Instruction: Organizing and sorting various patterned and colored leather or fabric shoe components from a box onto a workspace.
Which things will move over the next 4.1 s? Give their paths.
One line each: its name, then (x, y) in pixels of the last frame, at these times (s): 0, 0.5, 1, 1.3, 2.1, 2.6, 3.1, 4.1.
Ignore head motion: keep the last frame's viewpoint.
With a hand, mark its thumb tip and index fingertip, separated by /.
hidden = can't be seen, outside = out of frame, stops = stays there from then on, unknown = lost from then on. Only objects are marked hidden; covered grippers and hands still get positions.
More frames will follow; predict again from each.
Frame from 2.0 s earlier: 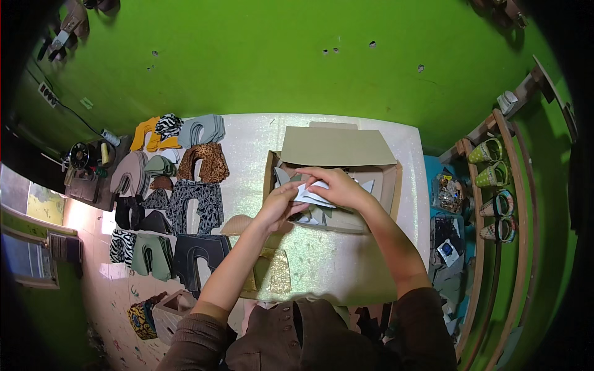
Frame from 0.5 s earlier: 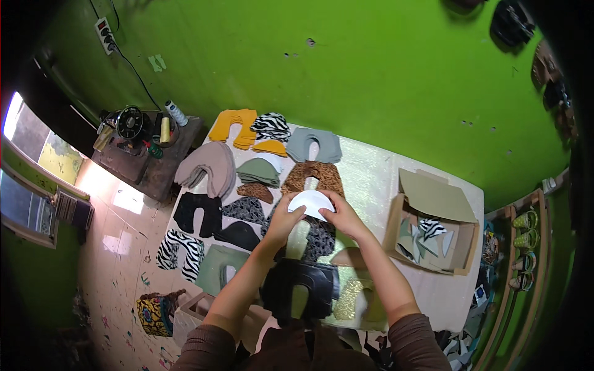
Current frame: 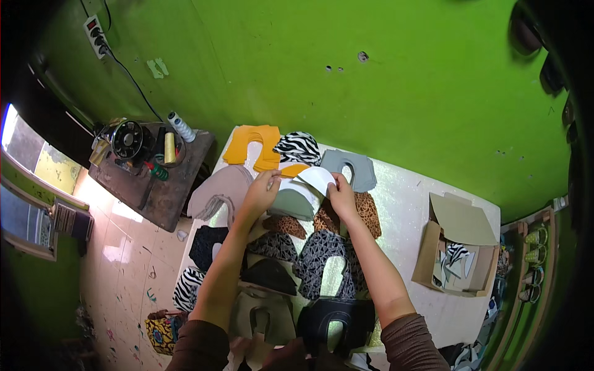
white half-moon pieces: (316, 178) (291, 185) stops
left hand: (280, 181)/(279, 172) (272, 178)/(274, 173) (281, 193)/(281, 191) (289, 200)/(284, 190) (284, 210)/(285, 195) (302, 229)/(298, 212) (425, 275)/(426, 265) (443, 264)/(438, 257)
right hand: (331, 185)/(331, 177) (307, 187)/(306, 181) (304, 197)/(310, 185) (294, 222)/(300, 193) (299, 223)/(302, 202) (329, 244)/(335, 224) (433, 281)/(432, 278) (451, 254)/(449, 250)

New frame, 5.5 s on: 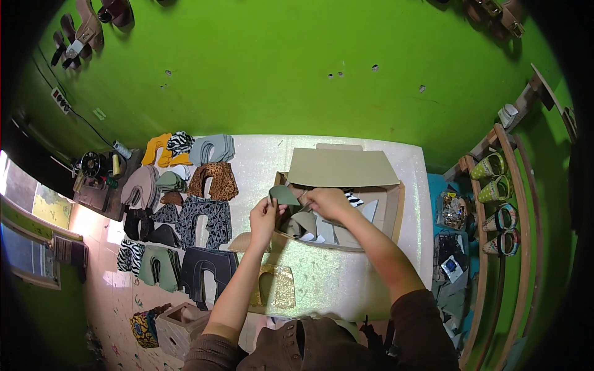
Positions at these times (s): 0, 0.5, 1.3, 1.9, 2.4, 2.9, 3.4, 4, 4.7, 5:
small bunch of green half-moon pieces: (284, 195) (299, 198) (315, 208) (314, 209) (297, 201) (284, 201) (282, 202) (294, 211) (221, 229) (181, 200)
left hand: (274, 198)/(280, 198) (288, 201)/(293, 198) (303, 213)/(312, 210) (300, 217)/(308, 212) (289, 205)/(296, 203) (273, 205)/(280, 203) (273, 207)/(281, 204) (287, 223)/(294, 217) (214, 232)/(222, 229) (171, 205)/(174, 200)
right hand: (312, 205)/(312, 200) (340, 194)/(339, 194) (328, 207)/(328, 206) (324, 205)/(320, 202) (311, 199)/(309, 195) (302, 214)/(300, 207) (319, 205)/(320, 200) (311, 218)/(311, 213) (236, 233)/(238, 226) (194, 203)/(197, 199)

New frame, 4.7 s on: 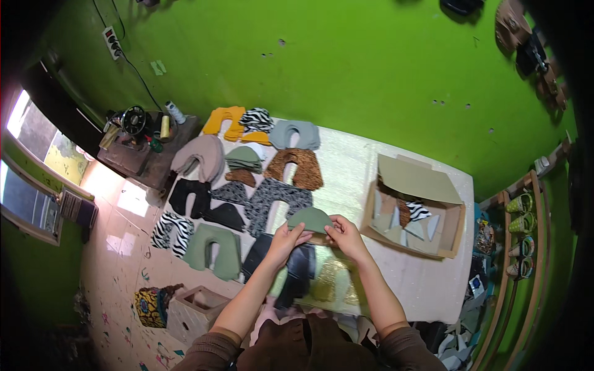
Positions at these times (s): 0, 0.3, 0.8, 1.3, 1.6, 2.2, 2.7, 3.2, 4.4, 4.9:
small bunch of green half-moon pieces: (310, 220) (260, 181) (245, 156) stops
tan half-moon pieces: hidden hidden hidden hidden hidden hidden (383, 204) (374, 202) (409, 227) (408, 235)
left hand: (301, 222)/(307, 220) (245, 184)/(247, 180) (233, 157)/(233, 151) (245, 173)/(247, 165) (300, 187)/(303, 178) (394, 226)/(396, 221) (375, 217)/(385, 207) (372, 218)/(383, 206) (401, 223)/(398, 217) (401, 235)/(399, 229)
right hand: (325, 226)/(324, 219) (275, 187)/(276, 183) (259, 159)/(265, 157) (264, 181)/(267, 175) (305, 196)/(311, 184) (421, 231)/(422, 221) (390, 218)/(388, 212) (378, 210)/(378, 195) (411, 227)/(408, 221) (422, 222)/(415, 221)

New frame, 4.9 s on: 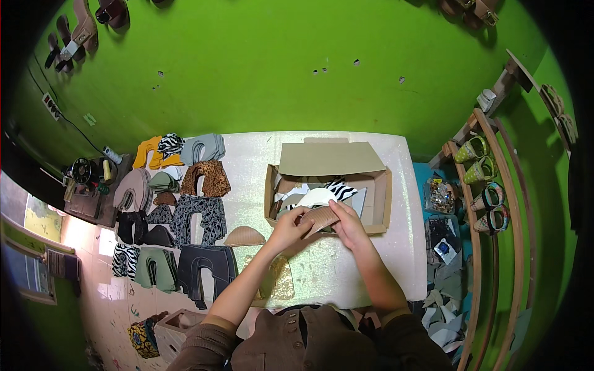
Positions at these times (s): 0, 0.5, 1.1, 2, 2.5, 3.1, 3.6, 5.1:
tan half-moon pieces: (320, 218) (301, 208) (307, 208) (258, 198) (285, 196) (263, 239) (246, 236) hidden
left hand: (312, 220)/(310, 214) (288, 209)/(294, 207) (290, 216)/(298, 210) (248, 207)/(252, 199) (260, 203)/(271, 198) (258, 243)/(261, 233) (233, 241)/(234, 233) (251, 222)/(253, 213)
right hand: (331, 202)/(326, 202) (334, 213)/(336, 208) (298, 231)/(299, 221) (287, 195)/(286, 191) (312, 190)/(313, 195) (279, 238)/(278, 222) (262, 235)/(260, 226) (283, 197)/(282, 194)

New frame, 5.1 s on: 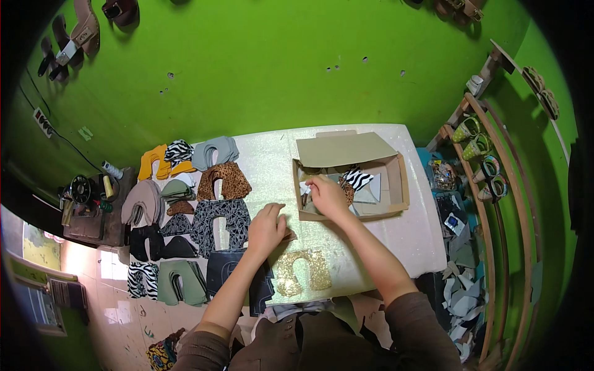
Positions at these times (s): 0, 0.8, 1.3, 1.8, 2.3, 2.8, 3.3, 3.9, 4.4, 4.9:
leopard-print half-moon pieces: (347, 191) (343, 174) (335, 196) (316, 192) (329, 202) (351, 214) (348, 219) (303, 230) (226, 240) (183, 209)
left hand: (283, 217)/(283, 208) (305, 200)/(302, 191) (333, 189)/(329, 182) (309, 184)/(316, 188) (322, 194)/(327, 199) (340, 205)/(347, 208) (335, 212)/(341, 215) (285, 235)/(285, 228) (212, 245)/(216, 246) (177, 214)/(175, 210)
right hand: (311, 190)/(308, 187) (332, 171)/(335, 166) (336, 177)/(333, 176) (340, 186)/(343, 183) (357, 177)/(354, 174) (344, 203)/(341, 194) (344, 208)/(338, 196) (312, 233)/(309, 229) (237, 241)/(236, 233) (195, 211)/(195, 208)

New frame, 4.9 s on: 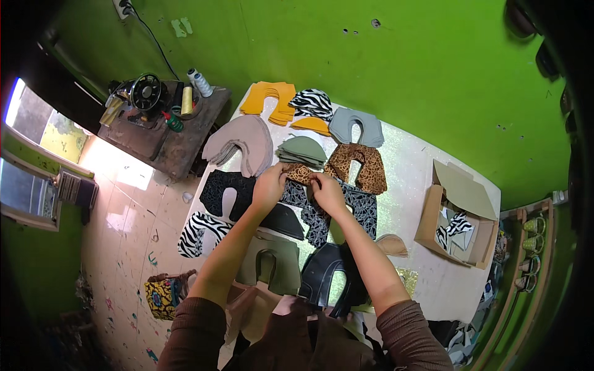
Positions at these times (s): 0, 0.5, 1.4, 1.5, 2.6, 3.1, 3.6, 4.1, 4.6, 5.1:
zebra-print half-moon pieces: (443, 237) (443, 237) (443, 237) (443, 237) (437, 223) (451, 227) (451, 221) (456, 228) (458, 230) (452, 228)
left hand: (286, 175)/(284, 169) (282, 174)/(280, 169) (362, 234)/(363, 227) (393, 243)/(391, 240) (443, 226)/(438, 225) (441, 226)/(437, 220) (440, 219)/(437, 214) (440, 221)/(440, 219) (440, 222)/(441, 220) (443, 231)/(441, 223)
right hand: (313, 181)/(312, 177) (309, 180)/(309, 172) (362, 240)/(364, 233) (391, 246)/(394, 241) (432, 233)/(439, 219) (445, 233)/(452, 217) (451, 229)/(452, 215) (475, 223)/(473, 220) (465, 227)/(464, 223) (456, 223)/(456, 216)

